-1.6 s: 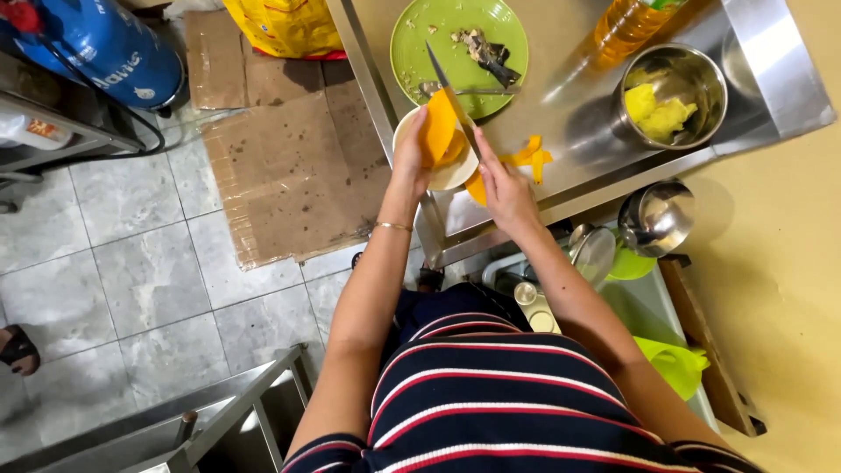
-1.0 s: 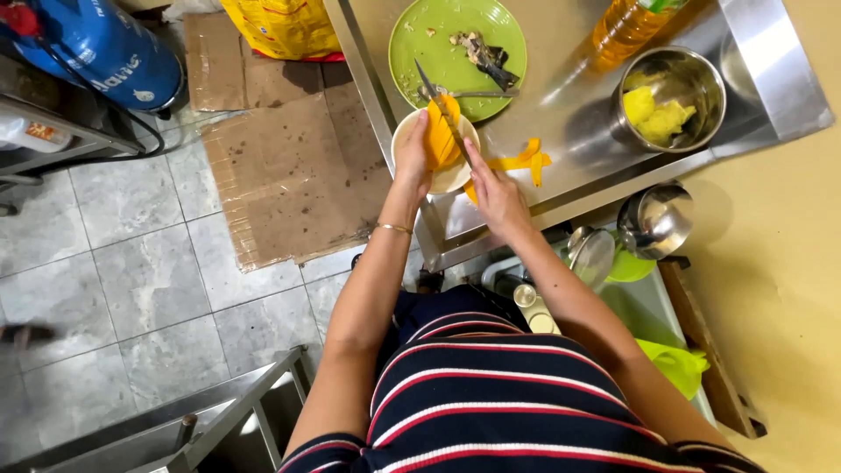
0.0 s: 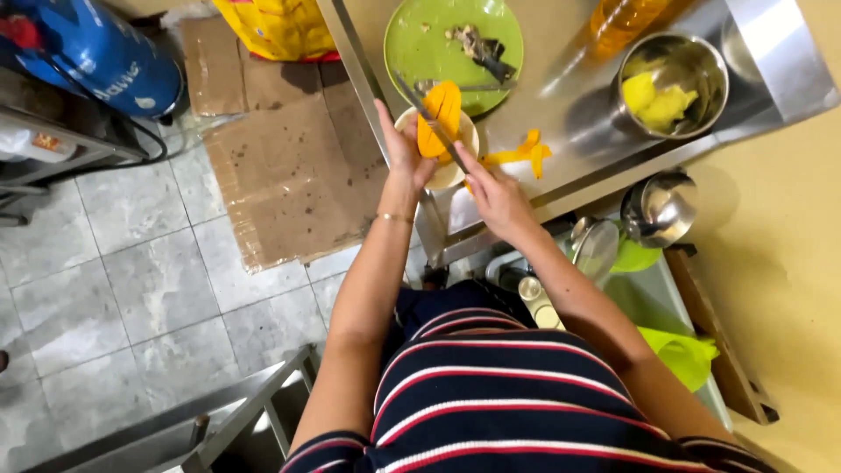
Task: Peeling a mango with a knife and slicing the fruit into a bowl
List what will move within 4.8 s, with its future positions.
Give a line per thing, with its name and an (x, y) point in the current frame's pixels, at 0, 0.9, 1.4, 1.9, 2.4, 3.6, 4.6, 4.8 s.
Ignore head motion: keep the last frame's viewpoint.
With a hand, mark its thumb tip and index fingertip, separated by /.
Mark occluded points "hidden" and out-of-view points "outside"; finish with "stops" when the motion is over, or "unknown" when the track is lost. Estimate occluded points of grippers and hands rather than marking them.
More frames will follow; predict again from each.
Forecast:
knife with orange handle: (449, 145) (464, 98) (457, 110) (449, 170) (446, 167) (442, 147) (448, 152) (462, 164)
mango half: (439, 120) (440, 147) (429, 145) (423, 149) (422, 157) (433, 163) (416, 146) (422, 149)
left hand: (377, 103)/(438, 101) (435, 141)/(432, 130) (418, 142)/(419, 137) (411, 142)/(414, 144) (414, 150)/(414, 155) (417, 154)/(419, 161) (409, 153)/(392, 137) (421, 142)/(414, 135)
right hand: (471, 179)/(455, 147) (463, 142)/(474, 131) (453, 140)/(463, 122) (473, 202)/(464, 184) (466, 194)/(457, 175) (456, 170)/(449, 153) (467, 175)/(460, 164) (476, 177)/(467, 189)

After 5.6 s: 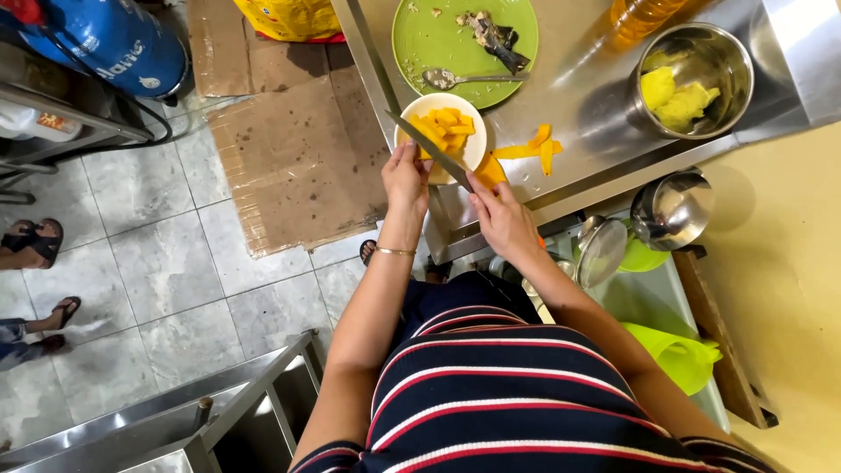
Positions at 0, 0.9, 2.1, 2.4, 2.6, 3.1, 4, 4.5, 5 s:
knife with orange handle: (459, 173) (466, 158) (446, 160) (443, 153) (443, 149) (454, 159) (450, 161) (448, 139) (451, 157)
mango half: (426, 145) (422, 144) (426, 149) (434, 158) (427, 163) (417, 156) (422, 164) (430, 164) (420, 158)
left hand: (411, 140)/(414, 137) (406, 133)/(409, 139) (406, 146)/(410, 156) (417, 153)/(421, 164) (409, 158)/(411, 170) (408, 151)/(403, 164) (417, 156)/(407, 164) (424, 163)/(414, 168) (419, 148)/(415, 145)
right hand: (471, 199)/(465, 176) (474, 175)/(466, 155) (457, 178)/(450, 155) (455, 170)/(449, 148) (453, 164)/(446, 148) (469, 181)/(460, 159) (464, 182)/(457, 161) (457, 157)/(451, 138) (466, 178)/(458, 155)

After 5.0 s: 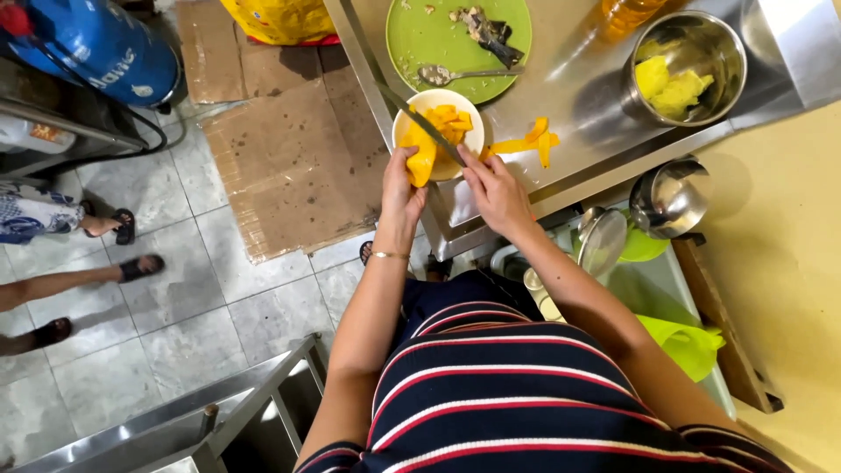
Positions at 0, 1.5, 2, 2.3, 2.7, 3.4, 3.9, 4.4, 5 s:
knife with orange handle: (451, 151) (477, 118) (472, 99) (462, 105) (578, 113) (589, 139) (547, 119) (561, 114) (454, 148)
mango half: (419, 154) (431, 137) (428, 132) (406, 121) (502, 135) (513, 134) stops
mango half: hidden hidden hidden hidden (496, 174) (504, 179) (485, 140) (398, 148) (425, 139)
left hand: (417, 144)/(414, 140) (413, 131)/(414, 137) (415, 134)/(405, 132) (400, 132)/(391, 125) (493, 131)/(495, 119) (504, 166)/(514, 158) (500, 162)/(480, 131) (414, 129)/(399, 134) (387, 110)/(416, 113)
right hand: (466, 172)/(457, 149) (458, 163)/(472, 151) (446, 145)/(458, 114) (452, 147)/(462, 115) (551, 146)/(566, 132) (566, 174)/(582, 159) (539, 155)/(548, 133) (547, 154)/(560, 136) (472, 187)/(460, 154)

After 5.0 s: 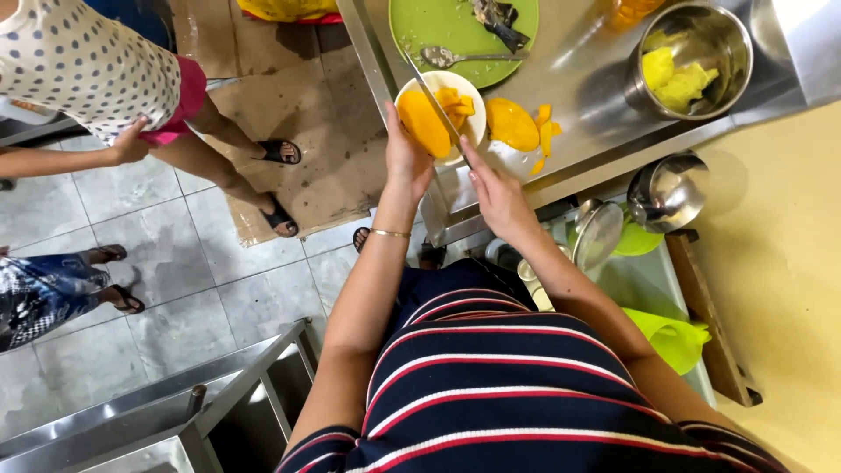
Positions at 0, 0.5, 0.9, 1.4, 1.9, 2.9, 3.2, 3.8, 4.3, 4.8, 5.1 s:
knife with orange handle: (455, 134) (454, 125) (453, 120) (448, 128) (478, 111) (452, 128) (451, 120) (461, 120) (445, 134) (470, 127) (468, 144)
mango half: (424, 124) (426, 111) (434, 110) (437, 108) (430, 110) (433, 113) (438, 111) (440, 116) (443, 100) (433, 110) (443, 116)
left hand: (387, 92)/(416, 97) (384, 87)/(425, 82) (385, 82)/(438, 82) (389, 76)/(442, 79) (407, 96)/(425, 102) (388, 94)/(433, 95) (392, 88)/(441, 91) (417, 109)/(429, 110) (395, 95)/(430, 93) (421, 110)/(421, 98) (429, 109)/(428, 99)
right hand: (471, 175)/(460, 140) (472, 164)/(461, 128) (472, 158)/(460, 122) (463, 165)/(452, 125) (492, 136)/(489, 98) (469, 160)/(453, 124) (469, 156)/(453, 119) (479, 155)/(469, 113) (464, 166)/(449, 130) (486, 161)/(477, 126) (479, 170)/(469, 134)

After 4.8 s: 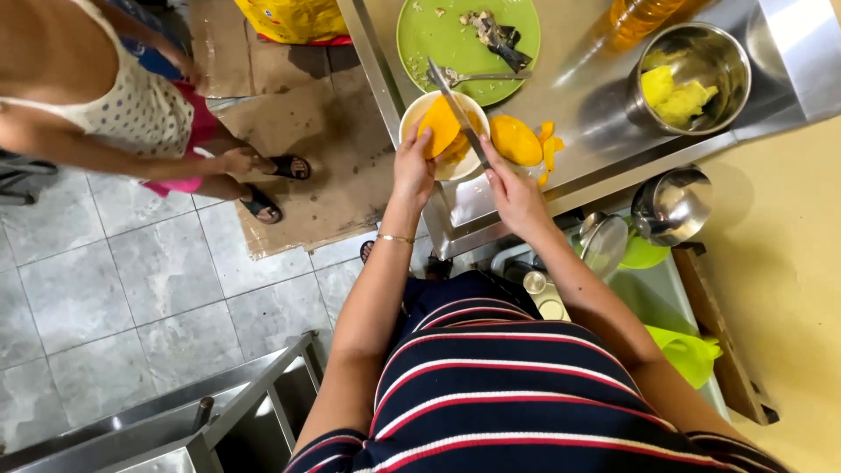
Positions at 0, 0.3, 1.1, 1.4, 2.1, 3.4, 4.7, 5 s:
knife with orange handle: (474, 142) (473, 158) (469, 171) (471, 158) (468, 167) (483, 154) (462, 164) (479, 151)
mango half: (439, 126) (449, 132) (435, 139) (448, 136) (431, 132) (432, 154) (432, 158) (427, 144)
left hand: (427, 126)/(427, 115) (435, 126)/(434, 116) (415, 129)/(424, 132) (422, 124)/(433, 120) (432, 141)/(419, 130) (427, 145)/(418, 136) (427, 148)/(415, 140) (429, 136)/(418, 138)
right hand: (491, 175)/(482, 141) (484, 183)/(474, 149) (486, 202)/(469, 179) (486, 189)/(471, 164) (492, 199)/(475, 173) (501, 185)/(487, 157) (478, 194)/(464, 169) (496, 182)/(487, 152)

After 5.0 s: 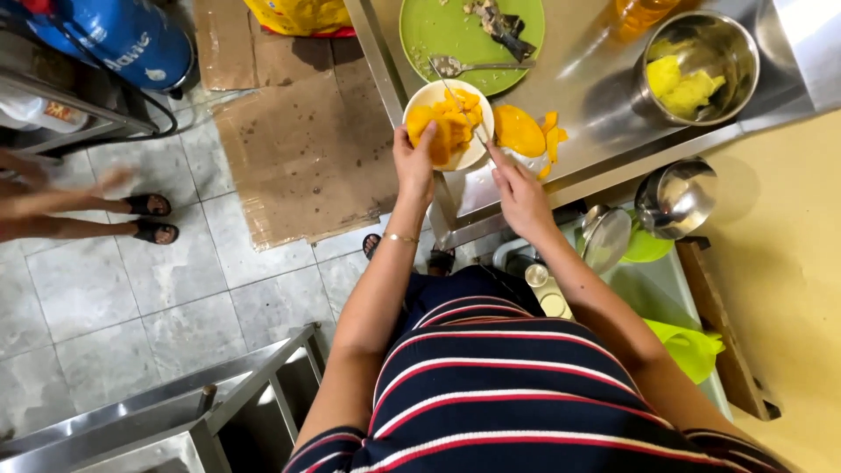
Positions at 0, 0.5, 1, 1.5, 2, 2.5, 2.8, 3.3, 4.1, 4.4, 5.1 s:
knife with orange handle: (480, 138) (487, 148) (479, 164) (481, 167) (469, 146) (472, 172) (478, 166) (461, 141) (459, 131) (475, 128) (491, 138)
mango half: (428, 133) (438, 127) (438, 127) (431, 131) (442, 144) (427, 131) (432, 127) (445, 144) (446, 145) (431, 138) (440, 140)
left hand: (430, 124)/(420, 126) (441, 118)/(425, 114) (430, 117)/(430, 119) (416, 125)/(418, 127) (430, 136)/(432, 144) (407, 130)/(412, 137) (417, 133)/(420, 139) (430, 142)/(434, 150) (433, 134)/(431, 146) (416, 132)/(415, 142) (426, 125)/(428, 124)
right hand: (496, 169)/(488, 139) (500, 183)/(491, 156) (494, 193)/(482, 168) (496, 193)/(481, 171) (488, 174)/(475, 151) (486, 197)/(471, 175) (489, 190)/(474, 167) (480, 164)/(465, 141) (471, 157)/(458, 130) (491, 147)/(478, 121) (512, 165)/(496, 131)

